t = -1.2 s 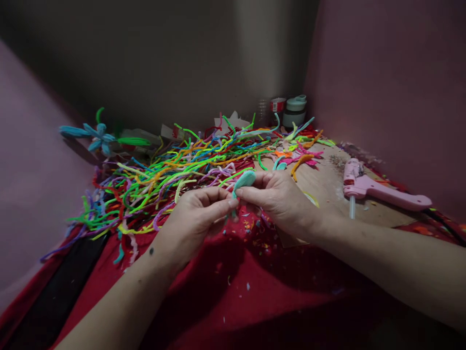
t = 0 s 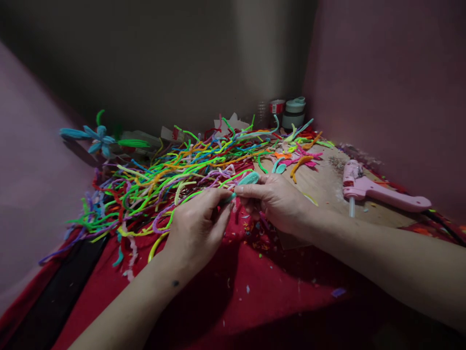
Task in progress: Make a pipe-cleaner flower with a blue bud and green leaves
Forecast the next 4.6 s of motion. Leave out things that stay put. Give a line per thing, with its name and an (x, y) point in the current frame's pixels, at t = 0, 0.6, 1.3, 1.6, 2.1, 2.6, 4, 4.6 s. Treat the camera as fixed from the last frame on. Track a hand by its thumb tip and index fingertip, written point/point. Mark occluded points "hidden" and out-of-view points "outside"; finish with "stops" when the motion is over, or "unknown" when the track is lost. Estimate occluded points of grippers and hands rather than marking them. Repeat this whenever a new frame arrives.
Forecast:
mint pipe-cleaner petal: (245, 183) (246, 183) (246, 191) (241, 184) (236, 202) (228, 204) (232, 194) (237, 187)
left hand: (232, 206)/(234, 201) (234, 206)/(235, 195) (234, 206)/(239, 208) (239, 199)/(239, 212) (237, 197)/(239, 193) (229, 192)/(227, 203) (218, 181)/(218, 182) (242, 205)/(229, 215)
right hand: (236, 191)/(244, 198) (235, 191)/(245, 197) (239, 194)/(243, 201) (231, 194)/(235, 195) (231, 212)/(236, 215) (227, 219)/(238, 221) (227, 205)/(240, 206) (235, 187)/(236, 188)

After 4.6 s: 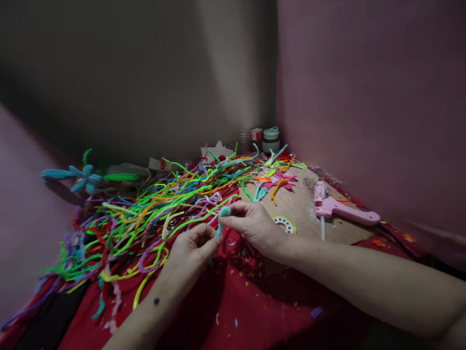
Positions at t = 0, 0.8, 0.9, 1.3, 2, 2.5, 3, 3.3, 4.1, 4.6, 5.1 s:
mint pipe-cleaner petal: (223, 217) (247, 183) (247, 185) (250, 191) stops
mint pipe cleaner: (252, 157) (252, 157) (252, 157) (250, 157) (311, 121) (235, 200) (229, 218) (229, 215) (225, 181) (210, 214) (212, 207)
left hand: (227, 236)/(216, 247) (250, 193)/(245, 199) (251, 192)/(247, 200) (237, 160)/(241, 160) (277, 123)/(276, 126) (224, 210)/(232, 204) (199, 234)/(210, 224) (196, 238)/(208, 227) (216, 227)/(221, 219) (207, 224)/(208, 226) (221, 222)/(225, 220)
right hand: (219, 221)/(220, 221) (205, 269)/(225, 268) (204, 272)/(225, 267) (209, 254)/(223, 260) (247, 164)/(248, 167) (240, 176)/(240, 180) (256, 161)/(239, 176) (257, 157)/(235, 170) (224, 198)/(224, 206) (221, 243)/(233, 252) (221, 238)/(222, 241)

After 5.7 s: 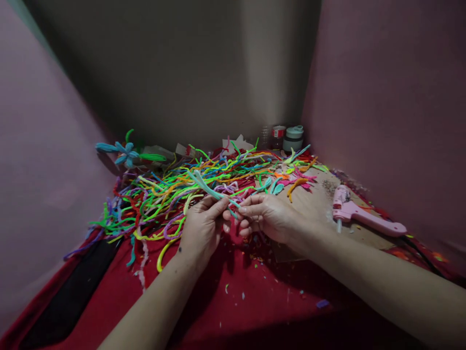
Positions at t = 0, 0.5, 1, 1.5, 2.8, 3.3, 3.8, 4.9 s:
mint pipe cleaner: (218, 195) (219, 197) (218, 195) (216, 198) (227, 202) (235, 203) (240, 224) (231, 210)
left hand: (234, 198)/(228, 202) (231, 197)/(227, 199) (233, 198)/(231, 195) (237, 203)/(228, 219) (239, 204)/(232, 218) (235, 206)/(238, 202) (237, 221)/(242, 219) (235, 217)/(233, 225)
right hand: (238, 211)/(242, 209) (239, 216)/(233, 216) (237, 210)/(242, 207) (233, 216)/(236, 229) (239, 215)/(239, 218) (242, 212)/(245, 215) (243, 224)/(245, 227) (240, 219)/(238, 226)

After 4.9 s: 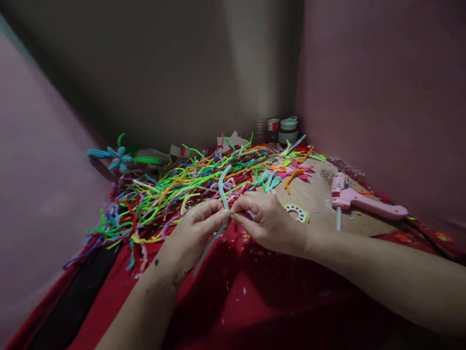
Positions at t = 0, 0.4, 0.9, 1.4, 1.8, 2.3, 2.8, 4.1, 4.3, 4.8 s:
mint pipe cleaner: (225, 205) (222, 200) (237, 225) (233, 227) (229, 229) (230, 224) (235, 209) (239, 206) (237, 201) (234, 205)
left hand: (230, 212)/(229, 221) (223, 203)/(220, 213) (231, 218)/(225, 228) (228, 212)/(225, 224) (230, 210)/(227, 220) (228, 208)/(227, 215) (238, 214)/(239, 218) (235, 227)/(233, 230) (226, 214)/(224, 215) (230, 214)/(228, 214)
right hand: (235, 214)/(234, 221) (229, 212)/(235, 221) (230, 209)/(228, 214) (231, 223)/(235, 231) (226, 222)/(236, 227) (222, 225)/(232, 232) (228, 208)/(239, 211) (232, 202)/(242, 204) (232, 204)/(237, 206) (232, 210)/(233, 210)

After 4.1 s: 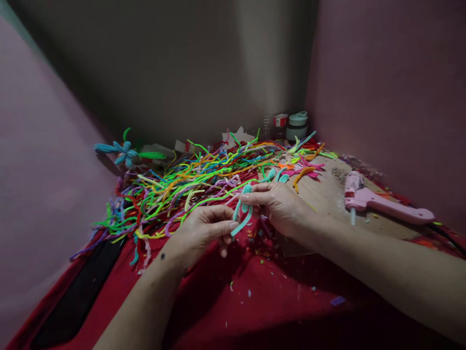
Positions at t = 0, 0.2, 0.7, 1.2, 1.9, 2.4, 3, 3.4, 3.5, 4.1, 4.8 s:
mint pipe cleaner: (245, 204) (243, 199) (240, 203) (243, 205) (241, 207) (244, 205) (245, 205) (233, 194) (231, 193) (232, 195) (237, 200)
left hand: (240, 226)/(238, 229) (231, 212)/(229, 213) (235, 212)/(234, 213) (245, 217)/(244, 225) (246, 213)/(245, 204) (244, 222)/(245, 201) (241, 210)/(242, 218) (232, 204)/(231, 211) (229, 203)/(228, 209) (239, 209)/(235, 210) (240, 208)/(240, 205)
right hand: (238, 200)/(248, 203) (238, 202)/(243, 204) (237, 208)/(239, 209) (236, 209)/(241, 208) (235, 205)/(244, 211) (240, 199)/(247, 207) (241, 201)/(248, 208) (238, 219)/(241, 219) (236, 220)/(234, 224) (238, 199)/(243, 207) (240, 210)/(242, 228)

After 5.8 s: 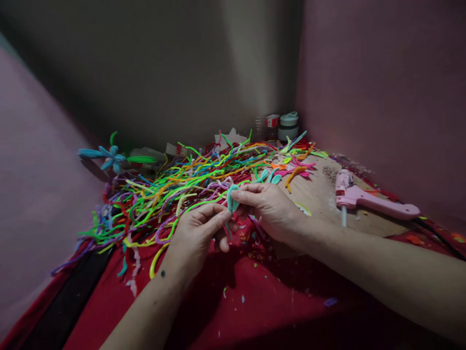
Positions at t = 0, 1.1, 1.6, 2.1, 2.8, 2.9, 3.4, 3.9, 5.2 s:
mint pipe cleaner: (232, 199) (221, 222) (223, 231) (223, 223) (226, 209) (227, 208) (230, 214) (230, 214) (232, 218)
left hand: (234, 212)/(234, 222) (217, 214)/(221, 217) (217, 221)/(219, 228) (225, 216)/(224, 212) (227, 216)/(227, 218) (227, 217)/(227, 217) (233, 220)/(227, 225) (230, 218)/(223, 228) (232, 225)/(232, 234)
right hand: (230, 194)/(236, 207) (221, 227)/(228, 241) (218, 235)/(236, 242) (222, 230)/(235, 240) (232, 220)/(231, 232) (228, 216)/(236, 230) (231, 215)/(229, 224) (230, 217)/(230, 224) (228, 206)/(228, 215)

